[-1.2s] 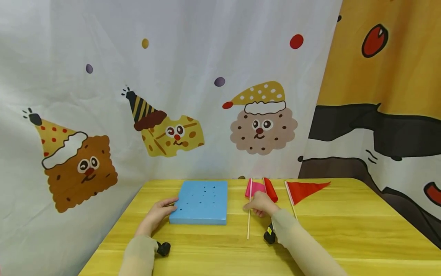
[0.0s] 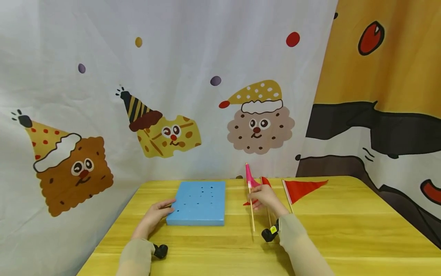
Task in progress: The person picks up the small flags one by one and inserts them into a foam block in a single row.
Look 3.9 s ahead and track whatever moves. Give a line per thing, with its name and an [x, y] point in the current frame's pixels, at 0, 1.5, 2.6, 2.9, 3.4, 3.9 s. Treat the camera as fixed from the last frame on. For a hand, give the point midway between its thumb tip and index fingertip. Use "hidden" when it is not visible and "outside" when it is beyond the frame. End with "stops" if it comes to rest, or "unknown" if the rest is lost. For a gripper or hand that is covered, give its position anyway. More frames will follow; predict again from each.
pink flag on a wooden stick: [250, 192] [217, 148] [200, 151] [198, 152] [189, 157] [188, 159]
right hand: [250, 196] [215, 163] [194, 165] [194, 167] [188, 172] [188, 174]

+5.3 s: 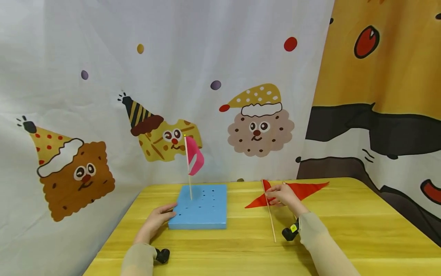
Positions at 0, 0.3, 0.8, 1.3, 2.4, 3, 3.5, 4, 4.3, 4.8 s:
red flag on a wooden stick: [267, 202] [267, 202] [268, 202] [269, 201] [270, 190] [267, 176] [257, 165] [238, 160] [222, 156] [209, 155]
right hand: [268, 194] [272, 203] [272, 212] [274, 212] [271, 194] [268, 182] [258, 174] [234, 173] [220, 171] [207, 169]

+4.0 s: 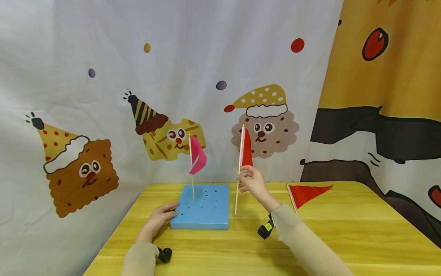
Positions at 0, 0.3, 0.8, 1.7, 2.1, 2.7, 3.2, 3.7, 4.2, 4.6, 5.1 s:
red flag on a wooden stick: [242, 161] [226, 157] [213, 155] [206, 156] [205, 157] [203, 160] stops
right hand: [238, 174] [223, 171] [211, 169] [205, 170] [204, 171] [203, 174] [202, 176] [211, 180] [267, 186] [291, 195] [299, 208]

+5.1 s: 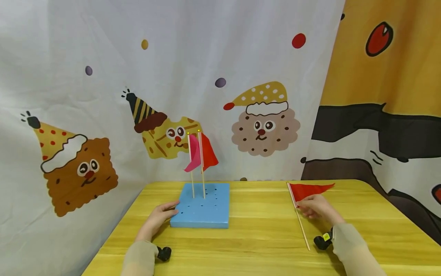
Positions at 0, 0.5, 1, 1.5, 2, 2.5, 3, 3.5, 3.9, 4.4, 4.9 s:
red flag on a wooden stick: [296, 207] [298, 208] [298, 207] [301, 207] [301, 204] [300, 199] [298, 188] [293, 178] [285, 172] [264, 165] [244, 153]
right hand: [299, 207] [301, 213] [301, 215] [299, 212] [298, 207] [297, 202] [296, 190] [291, 180] [283, 175] [264, 172] [241, 165]

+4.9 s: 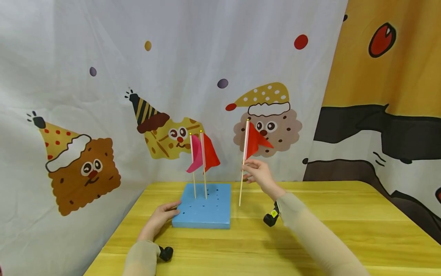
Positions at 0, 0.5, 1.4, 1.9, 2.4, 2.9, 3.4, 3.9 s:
red flag on a wooden stick: [246, 153] [231, 149] [221, 155] [218, 158] [218, 158] [220, 158] [223, 157] [223, 157]
right hand: [243, 165] [229, 163] [219, 168] [217, 172] [217, 173] [217, 172] [219, 172] [224, 173]

